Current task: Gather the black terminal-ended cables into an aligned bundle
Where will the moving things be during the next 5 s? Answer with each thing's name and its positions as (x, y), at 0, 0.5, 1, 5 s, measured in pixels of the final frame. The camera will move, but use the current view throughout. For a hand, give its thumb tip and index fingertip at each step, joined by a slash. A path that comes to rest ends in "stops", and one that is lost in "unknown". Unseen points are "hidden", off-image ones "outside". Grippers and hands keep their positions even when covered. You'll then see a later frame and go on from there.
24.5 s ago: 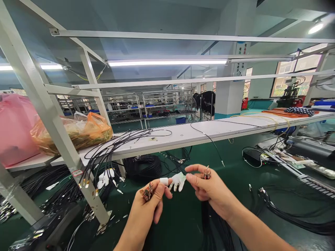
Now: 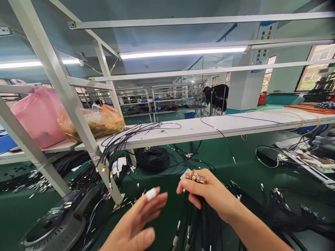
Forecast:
bundle of black terminal-ended cables: (199, 206) (141, 191) (162, 207) (173, 220)
left hand: (157, 238)/(171, 193) (159, 161)/(168, 177) (170, 187)/(176, 185) (186, 209)/(184, 208)
right hand: (180, 180)/(181, 196) (178, 162)/(179, 139) (175, 250)/(165, 234) unknown

